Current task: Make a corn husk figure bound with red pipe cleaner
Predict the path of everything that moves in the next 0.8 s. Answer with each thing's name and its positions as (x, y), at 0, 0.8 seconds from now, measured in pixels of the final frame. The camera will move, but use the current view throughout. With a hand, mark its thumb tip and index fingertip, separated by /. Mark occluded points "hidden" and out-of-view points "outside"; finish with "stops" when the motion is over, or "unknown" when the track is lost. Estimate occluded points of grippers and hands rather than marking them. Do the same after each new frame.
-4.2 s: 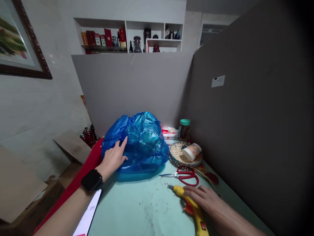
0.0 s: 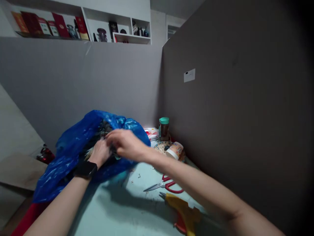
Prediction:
blue plastic bag: (91, 149) (89, 141)
left hand: (111, 148)/(114, 147) (105, 152)/(111, 150)
right hand: (119, 145)/(108, 148) (118, 101)/(115, 102)

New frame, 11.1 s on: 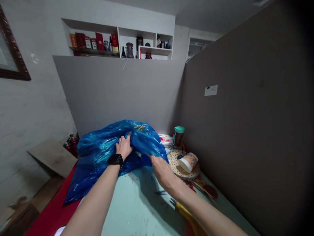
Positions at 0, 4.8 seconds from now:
blue plastic bag: (114, 149) (118, 157)
left hand: (130, 146)/(130, 132) (176, 224)/(173, 219)
right hand: (157, 164)/(151, 164) outside

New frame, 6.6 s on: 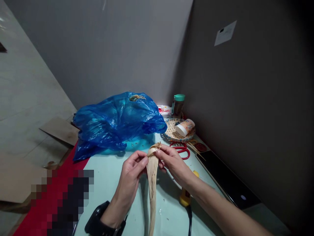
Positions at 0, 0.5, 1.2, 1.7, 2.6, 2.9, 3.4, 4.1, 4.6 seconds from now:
wide corn husk strip: (153, 184) (144, 180) (157, 165) (136, 100) (170, 123) (162, 161) (159, 180) (147, 186) (144, 187)
narrow corn husk strip: hidden (140, 168) (139, 156) (125, 157) (135, 146) (117, 142) (138, 134) (119, 157) (119, 157)
left hand: (150, 157)/(150, 160) (144, 153)/(143, 153) (143, 155)/(143, 159) (128, 148)/(128, 150) (136, 147)/(138, 151) (131, 135)/(135, 138) (136, 135)/(138, 131) (158, 151)/(154, 144) (155, 148)/(154, 152)
right hand: (153, 149)/(153, 156) (152, 153)/(151, 158) (170, 137)/(168, 139) (142, 104)/(137, 105) (157, 93)/(154, 99) (173, 122)/(174, 123) (164, 139)/(167, 145) (159, 146)/(157, 150) (157, 149)/(155, 151)

